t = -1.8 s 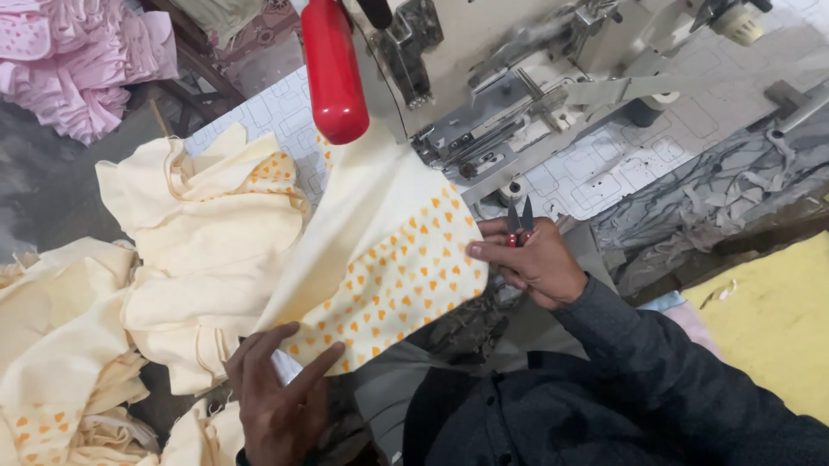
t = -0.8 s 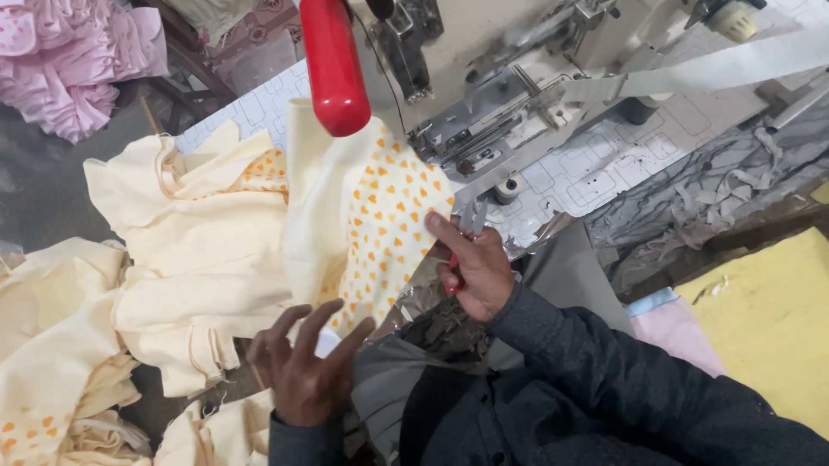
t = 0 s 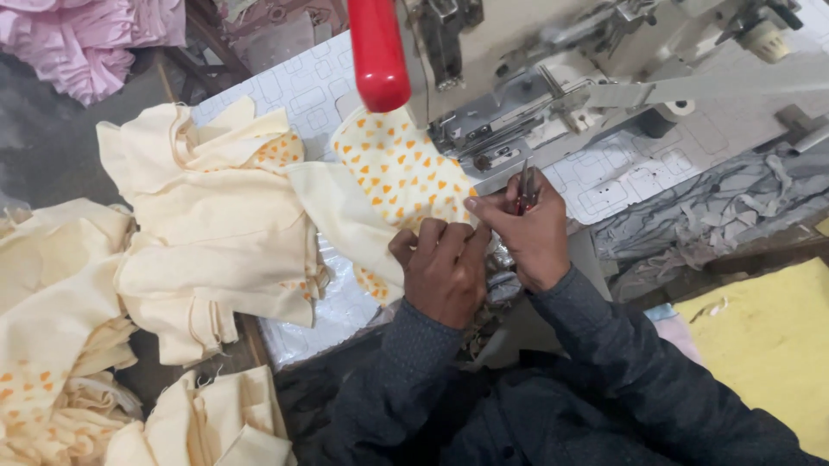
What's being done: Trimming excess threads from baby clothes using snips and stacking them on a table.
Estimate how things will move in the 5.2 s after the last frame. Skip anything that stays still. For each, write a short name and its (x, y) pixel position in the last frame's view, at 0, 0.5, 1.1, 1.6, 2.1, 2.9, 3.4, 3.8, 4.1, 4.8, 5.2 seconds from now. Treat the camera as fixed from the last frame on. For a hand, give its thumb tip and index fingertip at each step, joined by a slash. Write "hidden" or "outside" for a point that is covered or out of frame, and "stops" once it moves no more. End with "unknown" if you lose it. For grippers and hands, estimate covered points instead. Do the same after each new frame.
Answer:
red-handled thread snips: (526, 193) (534, 202) (494, 227) (464, 245) (503, 231) (511, 193) (517, 215) (529, 217) (558, 223) (511, 207) (474, 246)
cream baby garment with orange hearts: (385, 201) (399, 203) (380, 240) (400, 247) (405, 242) (402, 227) (405, 220) (417, 218) (417, 233) (370, 201) (381, 180)
left hand: (478, 243)/(487, 236) (434, 285)/(427, 279) (486, 373)/(460, 379) (442, 210)/(451, 191) (441, 210)/(444, 177) (371, 120)/(365, 123) (409, 264)/(405, 244) (438, 261)/(451, 234) (445, 262)/(422, 230) (296, 228)/(273, 221) (442, 208)/(458, 176)
right hand: (467, 197)/(506, 200) (497, 199)/(510, 203) (432, 284)/(421, 273) (424, 259)/(430, 263) (462, 235)/(458, 234) (465, 202)/(475, 196) (474, 230)/(496, 230) (486, 231)/(481, 227) (505, 231)/(505, 226) (462, 204)/(468, 204) (429, 247)/(444, 263)

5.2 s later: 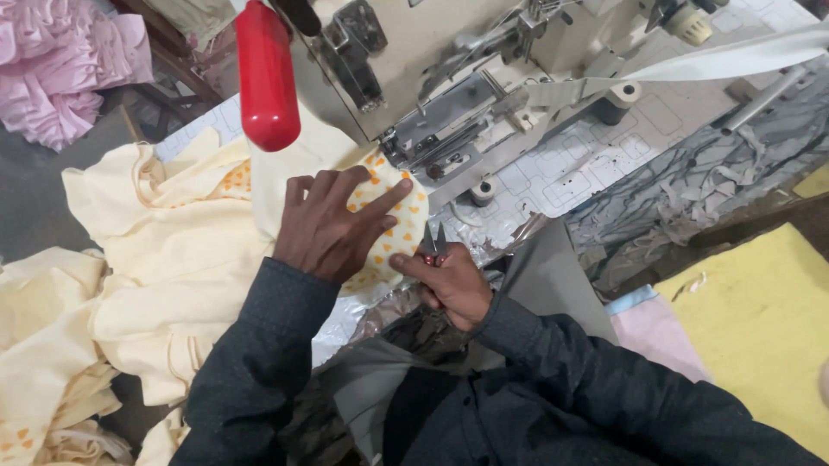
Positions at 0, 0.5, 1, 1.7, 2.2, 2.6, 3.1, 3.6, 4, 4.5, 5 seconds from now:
red-handled thread snips: (434, 250) (469, 210) (473, 201) (460, 237) (501, 290) (442, 308) (345, 303) (157, 257) (392, 260) (459, 216) (476, 206)
cream baby garment with orange hearts: (339, 194) (342, 203) (351, 194) (336, 185) (334, 165) (275, 168) stops
cream baby garment with orange hearts: (175, 272) (175, 272) (175, 272) (175, 272) (175, 272) (175, 272) (175, 272) (182, 307) (281, 332) (349, 250) (381, 241)
left hand: (395, 216)/(406, 184) (397, 246)/(382, 190) (381, 225)/(370, 196) (346, 188)/(328, 160) (317, 152)/(319, 138) (369, 364)/(360, 339) (195, 284)/(185, 260) (167, 245)/(163, 240) (238, 350)/(209, 339) (315, 148)/(304, 134) (399, 207)/(381, 181)
right hand: (389, 256)/(407, 270) (419, 219)/(428, 213) (424, 208)/(432, 204) (417, 244)/(416, 249) (471, 296)/(466, 317) (418, 320)/(420, 339) (322, 327)/(328, 335) (166, 276)/(141, 227) (353, 280)/(346, 262) (428, 229)/(432, 231) (446, 216)/(447, 212)

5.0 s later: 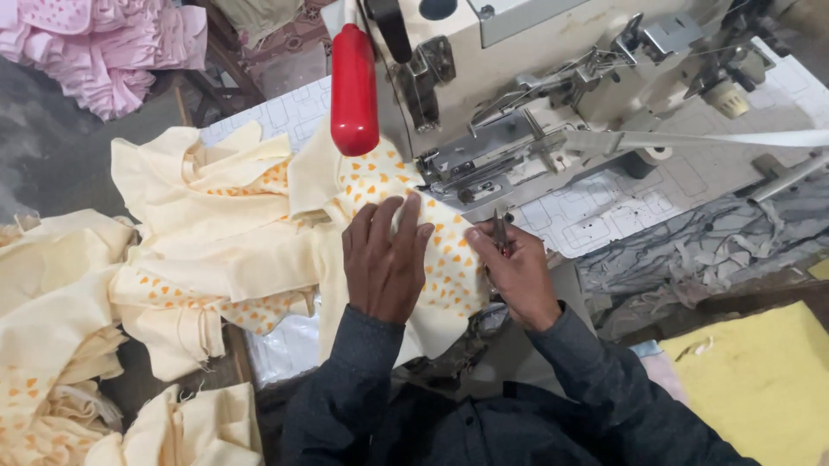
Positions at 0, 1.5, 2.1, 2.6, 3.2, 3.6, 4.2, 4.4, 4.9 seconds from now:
red-handled thread snips: (501, 234) (488, 234) (434, 280) (480, 254) (504, 237) (505, 225) (393, 330) (366, 321) (356, 329)
cream baby garment with orange hearts: (315, 175) (315, 175) (315, 175) (315, 175) (327, 211) (310, 206) (287, 234) (294, 220) (289, 228)
cream baby garment with orange hearts: (408, 252) (384, 237) (400, 230) (404, 236) (397, 242) (399, 239) (390, 228) stops
left hand: (431, 223)/(418, 197) (376, 227)/(376, 205) (429, 238)/(451, 197) (448, 262)/(450, 185) (333, 169)/(350, 127) (356, 316)/(344, 282) (308, 317)/(297, 316) stops
right hand: (472, 239)/(472, 235) (448, 223)/(452, 225) (395, 276)/(402, 281) (451, 246)/(451, 250) (457, 239)/(467, 227) (463, 236)/(469, 225) (386, 314)/(369, 301) (364, 304)/(347, 312) (354, 309)/(338, 317)

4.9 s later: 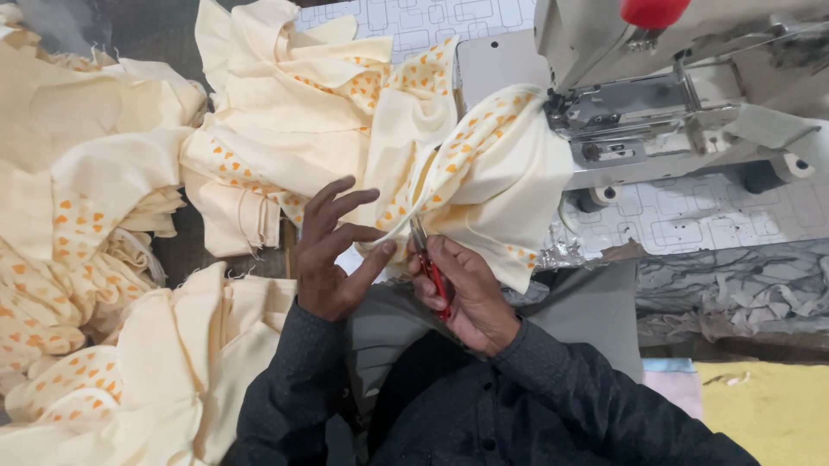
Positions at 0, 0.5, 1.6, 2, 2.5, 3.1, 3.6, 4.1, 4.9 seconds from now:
red-handled thread snips: (427, 263) (416, 252) (416, 224) (424, 218) (418, 235) (415, 242) (359, 181) (298, 128) hidden
cream baby garment with orange hearts: (408, 136) (403, 136) (392, 138) (390, 145) (387, 146) (383, 146) (303, 195) (300, 194) outside
left hand: (394, 238)/(384, 236) (377, 227)/(377, 225) (383, 219)/(378, 218) (380, 221)/(375, 218) (374, 224)/(370, 214) (388, 252)/(383, 239) (250, 267)/(236, 250) (256, 169)/(199, 184) outside
right hand: (433, 242)/(411, 247) (423, 234)/(397, 243) (419, 210)/(404, 222) (429, 205)/(410, 215) (420, 248)/(422, 241) (417, 247)/(419, 241) (349, 192)/(332, 166) (297, 146)/(309, 129) (20, 333)/outside

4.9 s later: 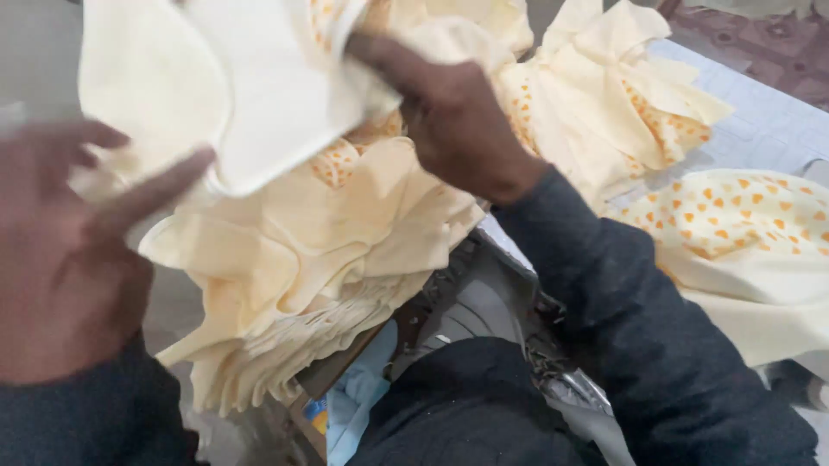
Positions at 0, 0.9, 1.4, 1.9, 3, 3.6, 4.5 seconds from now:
red-handled thread snips: hidden hidden (776, 383) outside (822, 395) outside outside
cream baby garment with orange hearts: (246, 91) (329, 207) hidden hidden hidden hidden hidden
cream baby garment with orange hearts: hidden (723, 264) (710, 268) (701, 302) (731, 280) (744, 248) (771, 286)
left hand: (107, 238)/(199, 166) (600, 294)/(665, 301) (625, 332)/(657, 334) (521, 337)/(537, 347) (604, 260)/(648, 290) (641, 221)/(673, 253) (745, 390)/(787, 402)
right hand: (426, 108)/(355, 56) (710, 450)/outside (707, 348)/(762, 353) (777, 335)/(793, 342) (761, 360)/(761, 381) (796, 345)/(791, 338) (828, 356)/outside

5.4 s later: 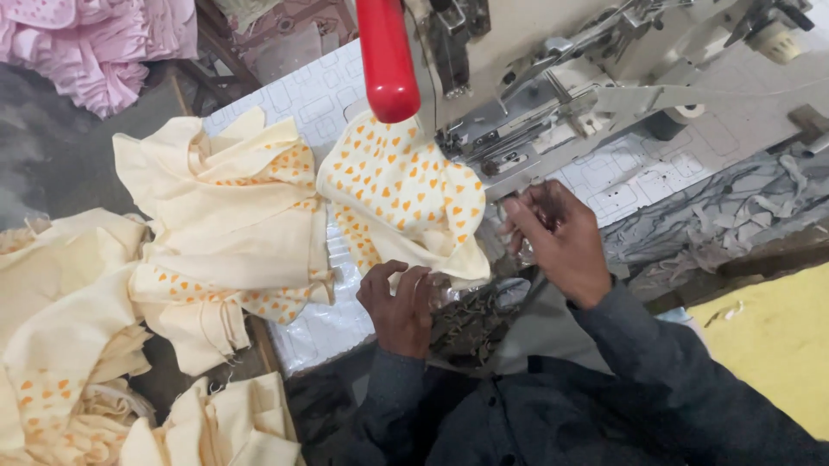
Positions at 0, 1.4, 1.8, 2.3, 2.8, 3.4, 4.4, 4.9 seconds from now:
red-handled thread snips: (544, 214) (495, 254) (552, 208) (519, 203) (520, 217) (552, 213) (485, 258) (510, 228)
cream baby garment with orange hearts: (404, 201) (414, 262) (445, 242) (412, 240) (414, 238) (420, 237) (389, 212) (389, 197)
left hand: (425, 276)/(421, 273) (443, 220)/(451, 189) (435, 215)/(425, 185) (379, 138)/(375, 128) (375, 250)/(413, 237) (419, 265)/(408, 234) (451, 222)/(460, 193) (457, 242)/(455, 188)
right hand: (509, 212)/(509, 214) (458, 266)/(450, 261) (505, 235)/(509, 230) (472, 210)/(497, 201) (482, 227)/(491, 227) (502, 237)/(505, 229) (440, 265)/(464, 285) (466, 230)/(467, 229)

